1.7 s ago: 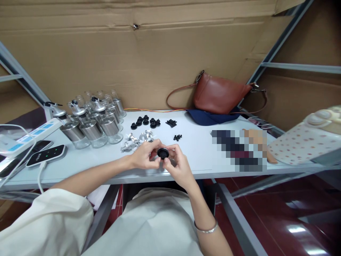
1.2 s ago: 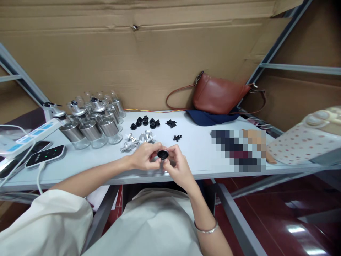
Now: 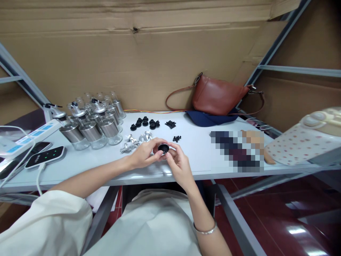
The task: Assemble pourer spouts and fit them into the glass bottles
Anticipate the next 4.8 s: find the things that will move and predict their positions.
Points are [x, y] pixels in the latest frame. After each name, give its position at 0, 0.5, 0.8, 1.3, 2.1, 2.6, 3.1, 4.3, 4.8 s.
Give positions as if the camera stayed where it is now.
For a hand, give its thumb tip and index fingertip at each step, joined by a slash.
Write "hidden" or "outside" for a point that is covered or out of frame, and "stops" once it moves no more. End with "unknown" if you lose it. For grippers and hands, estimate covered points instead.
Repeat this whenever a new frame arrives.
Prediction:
silver pourer spout with black stopper: [164, 149] [164, 151] [164, 152] [162, 150] [164, 147] [165, 145] [165, 146] [165, 148] [168, 155]
thin black spout lever: hidden hidden hidden hidden hidden hidden hidden [177, 153] [175, 145]
left hand: [162, 152]/[167, 143] [162, 158]/[169, 147] [162, 158]/[170, 148] [161, 153]/[167, 147] [165, 155]/[168, 143] [164, 152]/[168, 145] [165, 153]/[166, 146] [167, 158]/[165, 130] [168, 167]/[170, 133]
right hand: [166, 153]/[165, 145] [165, 157]/[167, 149] [163, 158]/[169, 150] [164, 157]/[164, 148] [168, 150]/[167, 147] [183, 122]/[179, 123] [184, 129]/[175, 127] [183, 154]/[179, 153] [176, 144]/[174, 144]

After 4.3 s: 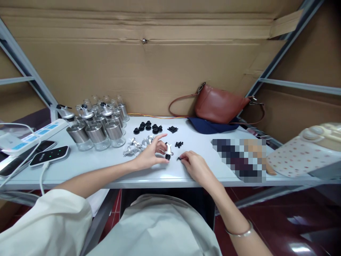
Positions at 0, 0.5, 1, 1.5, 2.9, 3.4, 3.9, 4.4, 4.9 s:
silver pourer spout with black stopper: [168, 153] [171, 160] [171, 161] [170, 160] [169, 154] [168, 155] [168, 159] [166, 154] [165, 137]
thin black spout lever: [180, 159] [178, 151] [182, 148] [179, 148] [175, 147] [173, 149] [173, 152] [170, 149] [169, 129]
left hand: [170, 163]/[169, 135] [171, 172]/[174, 139] [168, 171]/[175, 140] [167, 170]/[173, 141] [170, 162]/[173, 141] [169, 162]/[172, 143] [166, 167]/[171, 149] [165, 162]/[169, 144] [168, 138]/[168, 131]
right hand: [185, 159]/[181, 159] [179, 150]/[177, 149] [181, 149]/[177, 149] [180, 151]/[178, 151] [177, 152]/[174, 150] [176, 154]/[172, 153] [174, 156]/[174, 158] [170, 153]/[169, 150] [167, 129]/[166, 131]

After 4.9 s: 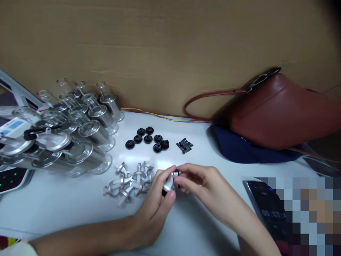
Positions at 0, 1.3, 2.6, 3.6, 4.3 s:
silver pourer spout with black stopper: [169, 185] [173, 177] [174, 186] stops
thin black spout lever: [178, 179] [185, 170] [186, 177] [186, 181] [183, 180]
left hand: [173, 190]/[176, 168] [175, 184]/[177, 171] [181, 201]/[181, 166] [185, 209]/[180, 172] [181, 201]/[178, 169]
right hand: [174, 178]/[171, 182] [181, 165]/[176, 163] [186, 181]/[176, 164] [185, 181]/[178, 173] [180, 181]/[185, 181]

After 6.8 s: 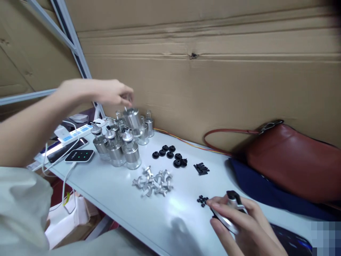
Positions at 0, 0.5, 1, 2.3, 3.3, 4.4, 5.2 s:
silver pourer spout with black stopper: hidden [192, 178] [134, 128] [110, 63] [119, 120] [135, 132] [197, 207]
glass bottle with steel sleeve: [134, 119] [101, 148] [122, 154] [125, 156] [125, 156] [126, 153] [172, 229]
glass bottle with steel sleeve: hidden hidden hidden [65, 83] [103, 147] [106, 142] [106, 142]
glass bottle with steel sleeve: hidden hidden hidden [108, 98] [115, 153] [117, 149] [117, 149]
left hand: [131, 101]/[126, 101] [103, 127]/[98, 120] [124, 149]/[122, 142] [25, 41]/[33, 40] [100, 131]/[105, 130] [105, 144]/[101, 137] [187, 247]/[179, 207]

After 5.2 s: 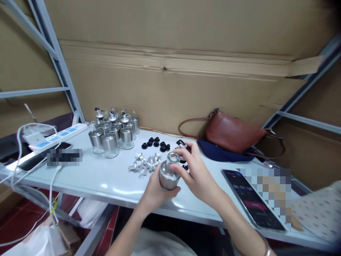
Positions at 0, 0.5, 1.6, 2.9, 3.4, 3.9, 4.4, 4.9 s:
silver pourer spout with black stopper: [182, 147] [205, 158] [190, 168] [188, 174] [114, 121] [120, 130] stops
thin black spout lever: hidden hidden hidden [191, 164] [113, 113] [119, 124] stops
glass bottle with steel sleeve: [169, 174] [176, 182] [178, 187] [181, 188] [118, 141] [123, 147] stops
left hand: [181, 188]/[171, 168] [183, 200]/[176, 173] [184, 201]/[179, 174] [181, 205]/[176, 176] [125, 147]/[112, 138] [126, 152]/[118, 142] [129, 157]/[125, 154] [141, 173]/[145, 168]
right hand: [171, 160]/[170, 155] [184, 166]/[187, 154] [175, 171]/[175, 163] [177, 187]/[198, 168] [172, 190]/[171, 178] [176, 188]/[171, 181] [173, 187]/[168, 179] [169, 182]/[164, 176]

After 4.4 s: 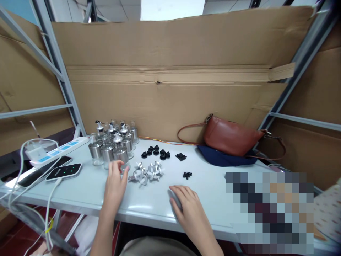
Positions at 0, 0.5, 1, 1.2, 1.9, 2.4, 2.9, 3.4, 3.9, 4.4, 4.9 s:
bare silver pourer spout: hidden [142, 181] [169, 189] [174, 194] [174, 193] [170, 186] [173, 187] [170, 185] [170, 187] [170, 188] [168, 185]
small black spout cap: hidden hidden hidden hidden hidden hidden [185, 176] [184, 182] [175, 187] [175, 208] hidden
left hand: [128, 167]/[124, 164] [141, 184]/[144, 178] [167, 191]/[173, 185] [180, 203]/[183, 186] [180, 203]/[181, 189] [174, 194]/[179, 184] [174, 196]/[180, 185] [171, 194]/[174, 182] [171, 195]/[173, 187] [170, 195]/[174, 188] [165, 191]/[172, 184]
right hand: [174, 197]/[169, 188] [169, 192]/[164, 186] [177, 185]/[174, 178] [178, 187]/[174, 186] [181, 193]/[180, 199] [187, 187]/[183, 187] [189, 186]/[187, 176] [185, 186]/[182, 183] [177, 188]/[174, 188] [182, 188]/[178, 189] [169, 205]/[171, 207]

